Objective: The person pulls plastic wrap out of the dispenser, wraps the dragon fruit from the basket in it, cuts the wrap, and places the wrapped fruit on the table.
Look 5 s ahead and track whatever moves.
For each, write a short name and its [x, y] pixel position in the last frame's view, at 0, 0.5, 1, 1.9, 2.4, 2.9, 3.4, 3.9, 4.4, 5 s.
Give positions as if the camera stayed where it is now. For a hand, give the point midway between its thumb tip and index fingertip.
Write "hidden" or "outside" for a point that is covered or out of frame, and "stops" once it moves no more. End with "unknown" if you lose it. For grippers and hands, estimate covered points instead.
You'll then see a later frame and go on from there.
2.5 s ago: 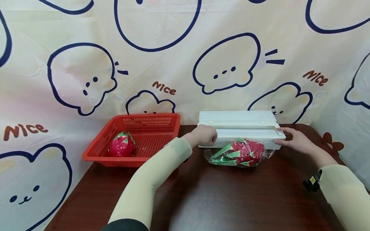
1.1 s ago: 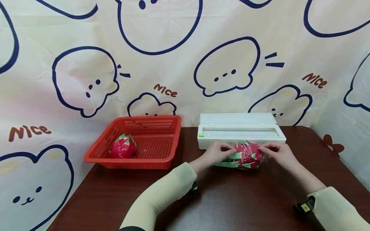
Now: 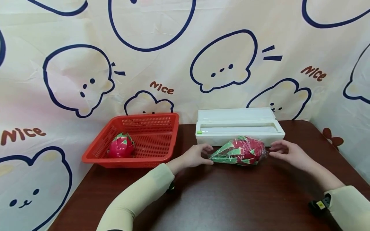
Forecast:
large dragon fruit in plastic wrap: [242, 151] [241, 151] [240, 151] [240, 151] [240, 151] [241, 161] [243, 162] [242, 161] [242, 162] [237, 163]
left hand: [210, 157] [210, 158] [208, 158] [220, 150] [225, 152] [224, 160] [226, 159] [228, 160] [221, 157] [201, 162]
right hand: [267, 149] [262, 153] [259, 150] [252, 144] [243, 148] [242, 154] [257, 149] [257, 155] [257, 152] [236, 156]

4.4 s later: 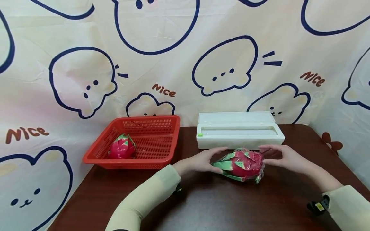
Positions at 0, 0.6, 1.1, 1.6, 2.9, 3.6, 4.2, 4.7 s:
large dragon fruit in plastic wrap: [242, 165] [238, 166] [237, 165] [237, 165] [284, 151] [323, 144] [313, 146] [311, 146]
left hand: [222, 160] [201, 164] [197, 165] [193, 163] [217, 152] [222, 148] [233, 145] [234, 142]
right hand: [257, 155] [236, 158] [235, 162] [235, 164] [285, 149] [324, 143] [315, 143] [314, 144]

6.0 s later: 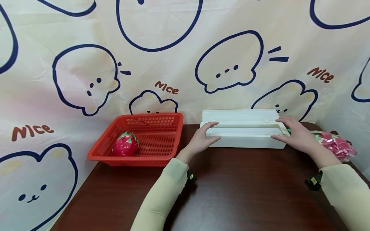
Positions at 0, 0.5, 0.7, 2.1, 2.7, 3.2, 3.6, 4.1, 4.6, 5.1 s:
clear plastic wrap sheet: hidden hidden hidden [242, 125] [242, 125] [244, 122] [246, 119] [246, 116] [247, 108] [248, 104]
left hand: [216, 130] [216, 129] [215, 131] [213, 126] [213, 123] [214, 118] [215, 112] [214, 103] [214, 92] [213, 83]
right hand: [270, 128] [263, 130] [264, 130] [264, 125] [265, 121] [268, 114] [271, 109] [275, 100] [280, 88] [283, 78]

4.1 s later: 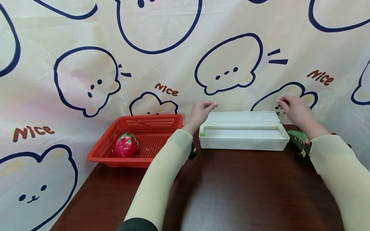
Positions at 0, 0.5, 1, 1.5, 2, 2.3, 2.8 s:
clear plastic wrap sheet: [245, 117] [246, 110] [247, 106] [247, 102] [249, 95] [249, 91] [251, 86]
left hand: [214, 105] [214, 94] [212, 85] [212, 75] [213, 63] [213, 57] [213, 46]
right hand: [274, 102] [279, 90] [282, 80] [287, 68] [293, 57] [296, 50] [304, 36]

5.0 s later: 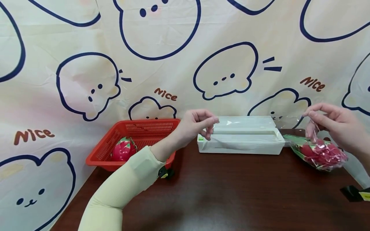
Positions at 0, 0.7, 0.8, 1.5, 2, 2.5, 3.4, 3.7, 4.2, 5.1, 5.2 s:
clear plastic wrap sheet: [254, 131] [255, 165] [255, 168] [248, 179] [248, 180] [247, 183] [248, 190] stops
left hand: [214, 122] [217, 166] [217, 171] [219, 205] [217, 217] [213, 226] [216, 213] [217, 187] [216, 181] stops
right hand: [301, 117] [293, 160] [292, 165] [284, 193] [286, 206] [297, 224] [288, 208] [271, 186] [258, 174] [266, 180] [267, 180]

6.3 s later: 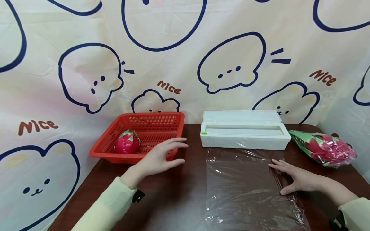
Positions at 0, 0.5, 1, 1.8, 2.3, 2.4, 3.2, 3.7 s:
small round dragon fruit: [128, 142] [128, 142] [128, 142] [128, 141] [136, 140] stops
left hand: [183, 155] [157, 136] [135, 130] [127, 135] [134, 137] [134, 137] [137, 138] [138, 138]

